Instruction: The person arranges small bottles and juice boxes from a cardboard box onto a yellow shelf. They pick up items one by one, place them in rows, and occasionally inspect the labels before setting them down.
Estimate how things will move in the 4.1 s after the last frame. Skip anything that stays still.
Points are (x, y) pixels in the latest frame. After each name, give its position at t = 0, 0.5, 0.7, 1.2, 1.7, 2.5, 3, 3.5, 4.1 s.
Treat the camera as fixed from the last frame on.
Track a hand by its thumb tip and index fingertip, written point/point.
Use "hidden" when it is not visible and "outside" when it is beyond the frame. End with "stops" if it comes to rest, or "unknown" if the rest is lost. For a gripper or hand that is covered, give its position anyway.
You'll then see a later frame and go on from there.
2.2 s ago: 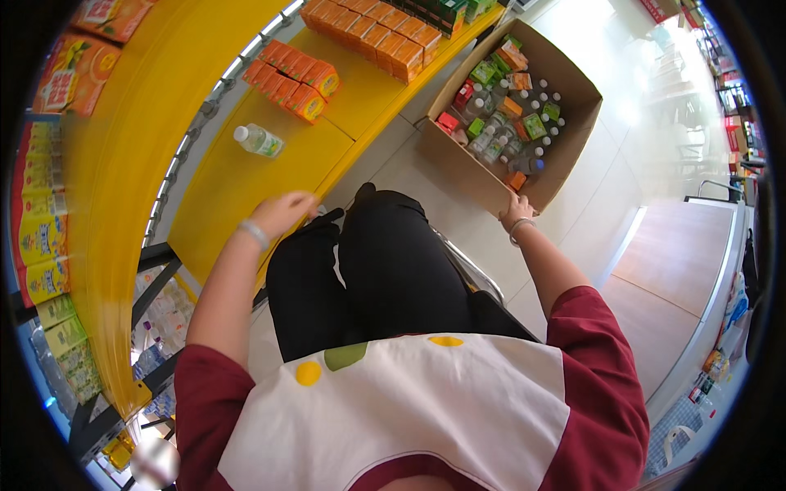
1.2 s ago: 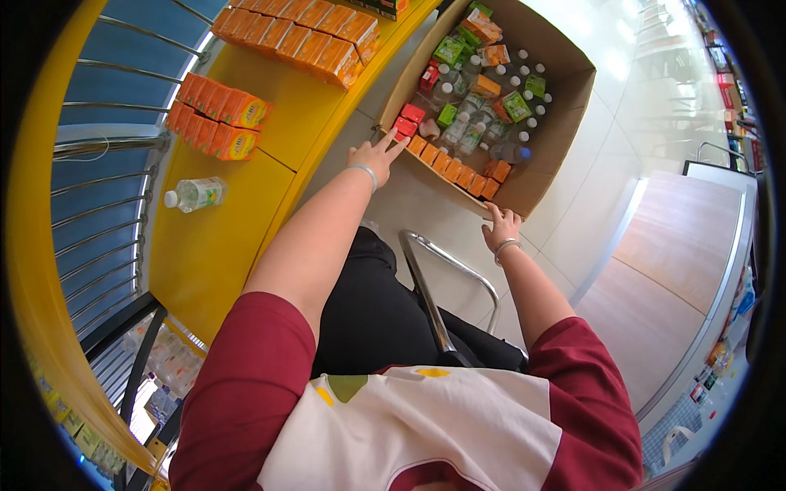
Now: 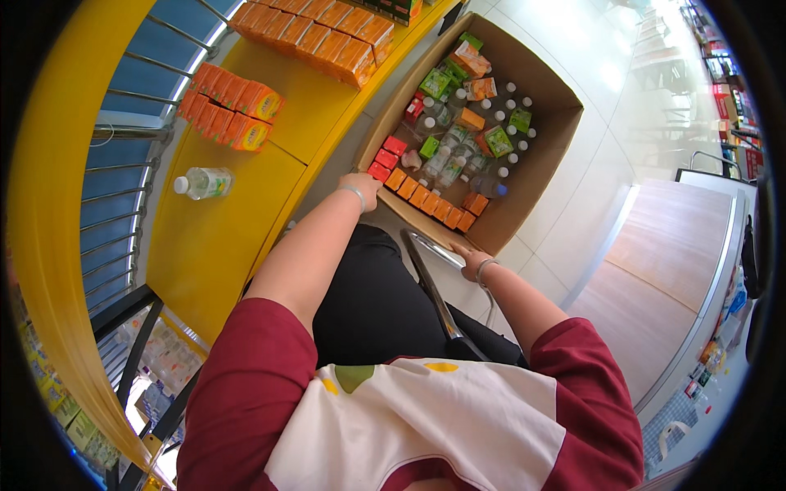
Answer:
clear bottle with pink label: hidden (414, 127) (414, 127) (414, 127) (414, 127) (414, 127) (412, 128) (377, 165) (377, 176)
left hand: (366, 198)/(372, 191) (358, 208)/(356, 204) (362, 209)/(360, 205) (388, 203)/(387, 201) (376, 206)/(375, 201) (374, 204)/(373, 201) (374, 204)/(372, 201) (378, 200)/(390, 181) (378, 206)/(387, 189)
right hand: (468, 270)/(453, 245) (468, 273)/(445, 252) (464, 264)/(454, 261) (442, 233)/(435, 228) (437, 200)/(429, 194) (425, 147)/(434, 129) (410, 131)/(417, 127) (371, 196)/(369, 186) (391, 194)/(391, 180)

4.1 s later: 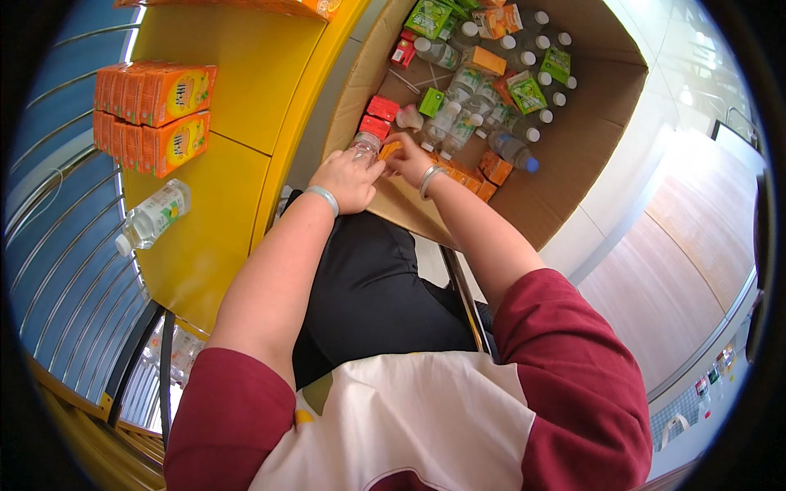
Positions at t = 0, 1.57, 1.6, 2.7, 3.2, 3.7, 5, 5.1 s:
clear bottle with green label: (462, 86) (388, 158) stops
clear bottle with green label: (483, 101) (483, 101) (483, 101) (412, 177) stops
clear bottle with green label: (441, 124) (441, 124) (441, 124) (441, 124) (441, 124) (441, 124) (437, 185) (438, 186)
left hand: (368, 186)/(378, 164) (363, 190)/(381, 174) (363, 190)/(381, 174) (367, 187)/(395, 164) (391, 209)/(408, 193) stops
right hand: (386, 162)/(385, 144) (431, 148)/(432, 134) (439, 139)/(441, 127) (408, 197)/(417, 178) (427, 186)/(426, 173) (414, 147)/(419, 140) (432, 205)/(443, 175) (432, 202)/(445, 174)

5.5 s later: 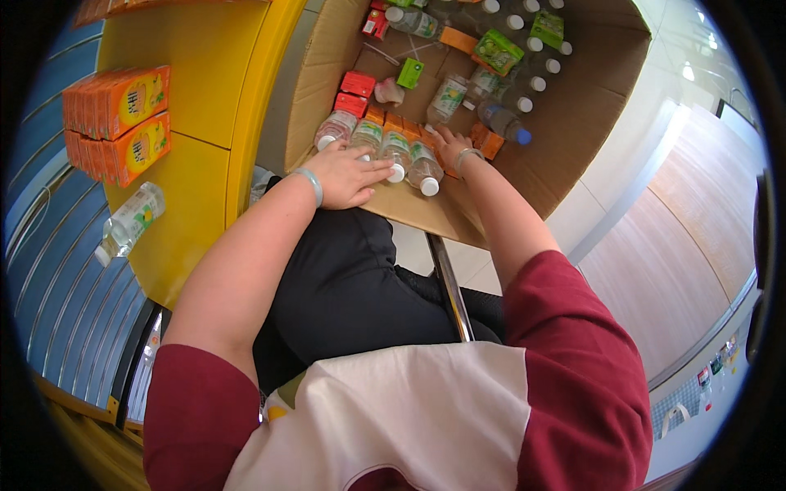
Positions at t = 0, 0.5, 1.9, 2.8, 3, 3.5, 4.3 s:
clear bottle with green label: (447, 99) (447, 99) (448, 175) stops
clear bottle with green label: (483, 86) (483, 86) (483, 86) (483, 86) (483, 86) (478, 88) (475, 191)
left hand: (369, 192)/(390, 170) (365, 193)/(390, 171) (345, 176)/(354, 149) (343, 180)/(358, 150) (342, 181)/(358, 150) (341, 179)/(357, 148) (346, 176)/(357, 149)
right hand: (435, 134)/(440, 128) (421, 125)/(426, 128) (445, 196)/(458, 170) (453, 128)/(464, 114) (452, 114)/(460, 101) (455, 109)/(460, 106) (476, 205)/(485, 179)

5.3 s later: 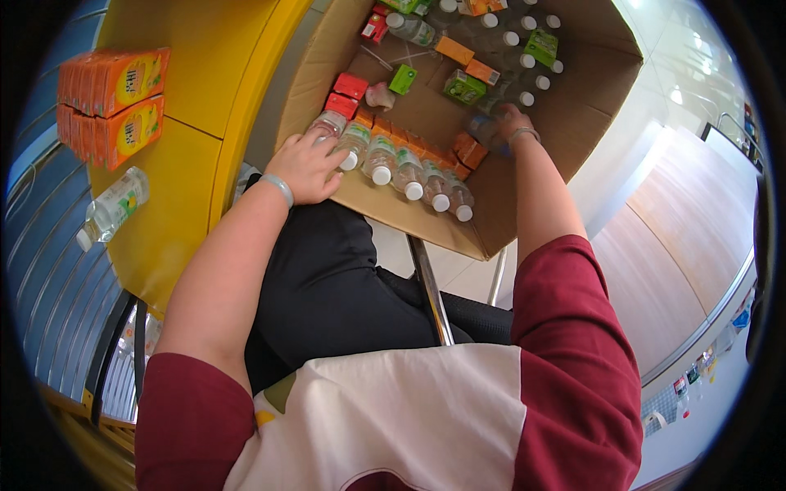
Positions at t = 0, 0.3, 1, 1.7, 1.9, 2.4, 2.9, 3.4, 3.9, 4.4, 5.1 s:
clear bottle with pink label: (499, 110) (479, 118) (332, 106) stops
clear bottle with green label: (515, 93) (515, 93) (515, 93) (515, 93) (515, 93) (502, 99) (493, 125) (467, 126) (449, 127) (435, 128) (429, 131)
clear bottle with green label: (532, 80) (532, 80) (532, 80) (532, 80) (532, 80) (526, 80) (520, 89) (417, 116) (408, 122) (395, 116) (392, 117)
left hand: (336, 174)/(342, 154) (334, 176)/(350, 147) stops
right hand: (500, 117)/(502, 110) (480, 112)/(481, 107) (338, 105)/(332, 95) (513, 88)/(552, 84) (514, 79)/(552, 81) (525, 82)/(540, 84) (525, 120)/(544, 110) (445, 139)/(432, 122) (436, 146)/(418, 130) (415, 141)/(394, 117) (428, 143)/(434, 107)

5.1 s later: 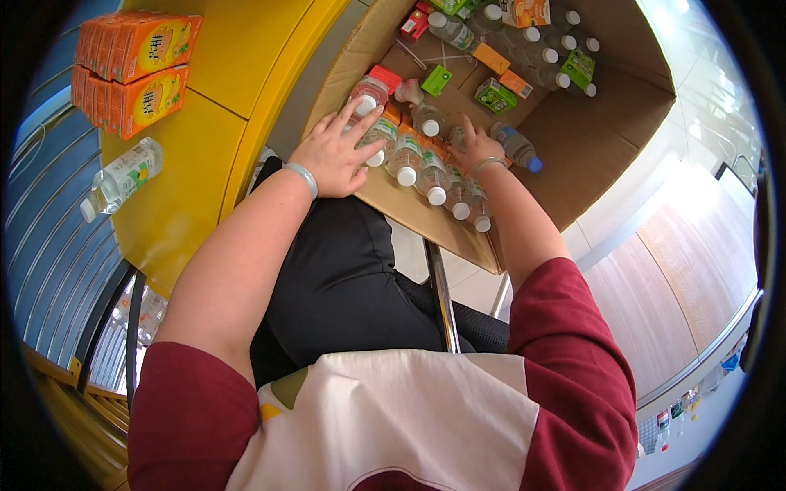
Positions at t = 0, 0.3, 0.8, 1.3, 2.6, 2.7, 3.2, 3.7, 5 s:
right hand: (453, 148)/(464, 112) (454, 125)/(464, 102) (403, 119)/(409, 107) (425, 108)/(421, 104) unknown

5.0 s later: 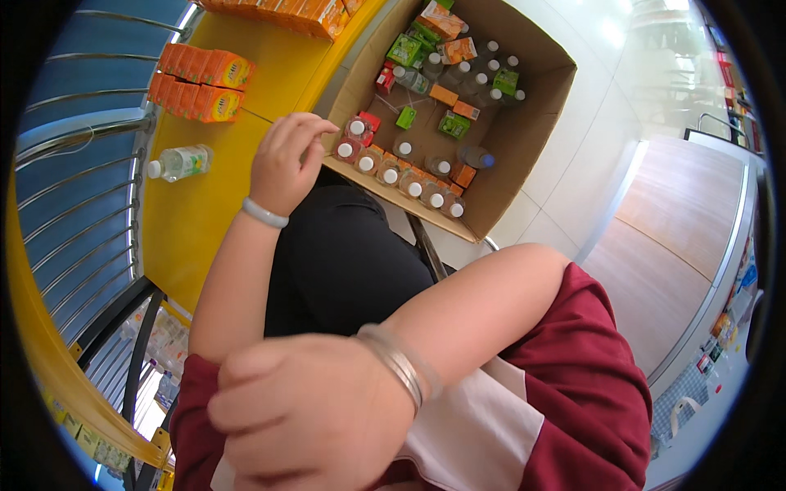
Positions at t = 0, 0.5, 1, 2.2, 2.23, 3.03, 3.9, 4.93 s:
clear bottle with green label: (438, 164) (438, 164) (438, 164) (428, 155) (430, 158) (400, 142) stops
clear bottle with green label: (403, 146) (403, 146) (402, 146) (383, 133) stops
clear bottle with green label: (411, 80) (411, 80) (411, 80) (411, 80) (411, 80) (411, 80) (413, 78) (427, 159)
left hand: (317, 140)/(330, 131) (352, 164)/(361, 145) (359, 174)/(376, 154) (358, 177)/(368, 157) (358, 177)/(368, 157) unknown
right hand: (279, 490)/(262, 467) (386, 163)/(390, 165) (402, 161)/(406, 149) (424, 153)/(440, 140) (429, 158)/(443, 146) (393, 152)/(408, 156) (400, 98)/(389, 78) (438, 157)/(439, 146)

